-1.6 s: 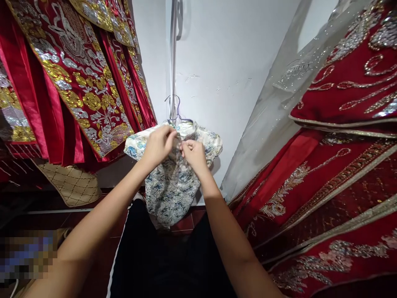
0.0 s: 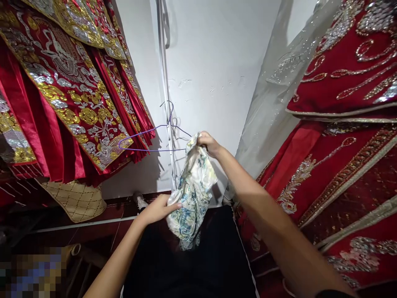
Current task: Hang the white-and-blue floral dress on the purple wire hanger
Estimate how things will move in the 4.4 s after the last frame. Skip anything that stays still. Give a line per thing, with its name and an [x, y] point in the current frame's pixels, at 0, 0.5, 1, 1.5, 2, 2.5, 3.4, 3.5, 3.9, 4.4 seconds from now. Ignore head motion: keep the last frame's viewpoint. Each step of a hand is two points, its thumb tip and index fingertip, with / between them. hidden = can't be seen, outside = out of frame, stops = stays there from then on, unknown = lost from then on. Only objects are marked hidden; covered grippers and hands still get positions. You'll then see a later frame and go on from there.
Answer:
white-and-blue floral dress: [192, 195] [183, 203] [177, 189] [175, 190] [175, 191] [177, 178] [180, 180] [179, 180] [188, 161] [153, 215]
purple wire hanger: [165, 137] [165, 137] [165, 137] [165, 137] [165, 137] [178, 132] [171, 132] [171, 133] [194, 108] [172, 168]
left hand: [181, 203]/[176, 208] [177, 204]/[172, 209] [146, 169]/[138, 175] [147, 156]/[142, 160] [145, 156]/[141, 158] [155, 141]/[156, 140] [142, 142]/[140, 143] [137, 144]/[134, 151] [145, 122]/[145, 115] [167, 167]/[169, 172]
right hand: [196, 144]/[197, 145] [185, 152]/[185, 156] [205, 156]/[206, 158] [202, 158]/[200, 160] [196, 162]/[193, 164] [213, 145]/[213, 128] unknown

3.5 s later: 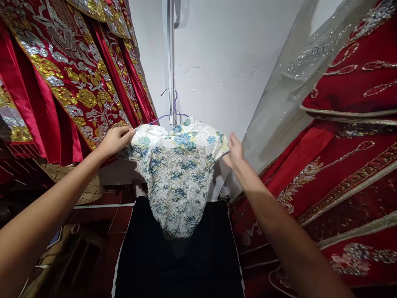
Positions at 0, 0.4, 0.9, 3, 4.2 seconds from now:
white-and-blue floral dress: [177, 172] [188, 153] [149, 204] [166, 166] [174, 164]
purple wire hanger: [174, 122] [201, 95] [171, 158] [166, 121] [166, 121]
left hand: [137, 132]/[134, 139] [146, 108]/[147, 102] [166, 157]/[169, 163] [176, 163]/[170, 155] [172, 136]/[163, 131]
right hand: [219, 133]/[209, 136] [238, 112]/[235, 124] [199, 157]/[198, 146] [173, 193]/[174, 199] [175, 127]/[176, 132]

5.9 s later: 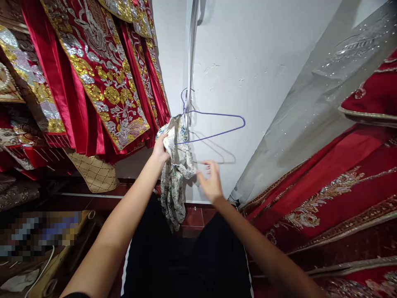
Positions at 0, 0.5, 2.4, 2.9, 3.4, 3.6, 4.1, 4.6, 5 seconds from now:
white-and-blue floral dress: [175, 166] [179, 160] [189, 207] [190, 195] [183, 179] [177, 175] [191, 172] [184, 167] [184, 158]
purple wire hanger: [197, 124] [197, 124] [197, 124] [197, 124] [197, 124] [197, 124] [187, 121] [185, 120] [182, 116]
left hand: [171, 133]/[173, 135] [166, 137]/[169, 136] [189, 178]/[190, 168] [177, 180]/[173, 185] [148, 144]/[146, 140] [153, 131]/[154, 124] [155, 130]/[159, 126] [156, 129]/[161, 128] [151, 118]/[148, 126]
right hand: [199, 172]/[201, 165] [154, 205]/[148, 193] [185, 172]/[187, 175] [200, 145]/[194, 135] [204, 143]/[204, 146] [202, 151]/[200, 146] [220, 132]/[223, 125] [214, 135]/[217, 126] [221, 128]/[221, 132]

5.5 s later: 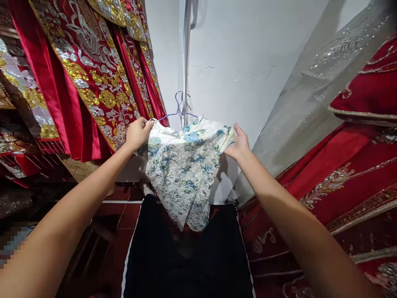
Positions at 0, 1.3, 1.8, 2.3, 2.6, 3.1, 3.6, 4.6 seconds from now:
purple wire hanger: [180, 120] [192, 109] [185, 127] stops
left hand: [153, 122]/[149, 127] [156, 149]/[165, 151] [172, 185]/[168, 178] [179, 191]/[183, 187] [178, 192]/[180, 183] [189, 193]/[189, 189] [197, 203]/[195, 208] [154, 168]/[155, 174]
right hand: [229, 121]/[223, 127] [234, 120]/[229, 127] [238, 168]/[230, 166] [187, 185]/[185, 191] [195, 185]/[195, 195] [189, 192]/[189, 203] [199, 121]/[200, 125] [189, 177]/[188, 188]

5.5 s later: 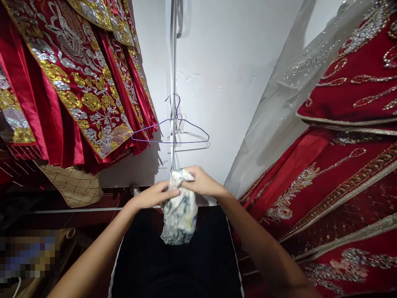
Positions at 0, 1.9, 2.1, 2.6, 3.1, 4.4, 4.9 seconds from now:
white-and-blue floral dress: [180, 209] [176, 176] [177, 169] [173, 203] [151, 186] [173, 170] [175, 170]
purple wire hanger: [173, 130] [173, 124] [175, 116] [149, 147] [145, 141] [177, 133] [177, 133]
left hand: [178, 192]/[180, 191] [140, 132]/[135, 131] [141, 122]/[141, 122] [170, 159]/[172, 159] [134, 131]/[132, 134] [180, 185]/[178, 177] [172, 124]/[158, 120]

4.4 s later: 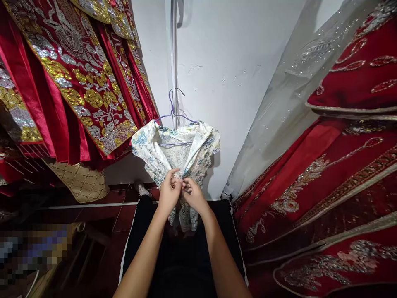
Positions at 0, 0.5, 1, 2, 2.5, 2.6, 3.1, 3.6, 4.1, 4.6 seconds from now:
white-and-blue floral dress: [177, 166] [178, 165] [183, 170] [180, 170] [158, 197] [165, 200] [186, 205] [177, 185] [175, 168] [182, 166]
left hand: [184, 181]/[182, 172] [175, 119]/[160, 115] [177, 135]/[170, 131] [154, 130]/[154, 129] [127, 165]/[135, 161] [140, 173]/[147, 167] [174, 169]/[179, 162] [158, 170]/[153, 176] [148, 139]/[152, 135] [146, 128]/[148, 126]
right hand: [180, 193]/[179, 187] [181, 190]/[186, 194] [180, 132]/[178, 135] [221, 162]/[225, 161] [193, 177]/[192, 175] [183, 178]/[181, 181] [178, 175]/[176, 175] [193, 142]/[188, 137] [200, 146]/[200, 149] [217, 136]/[217, 133]

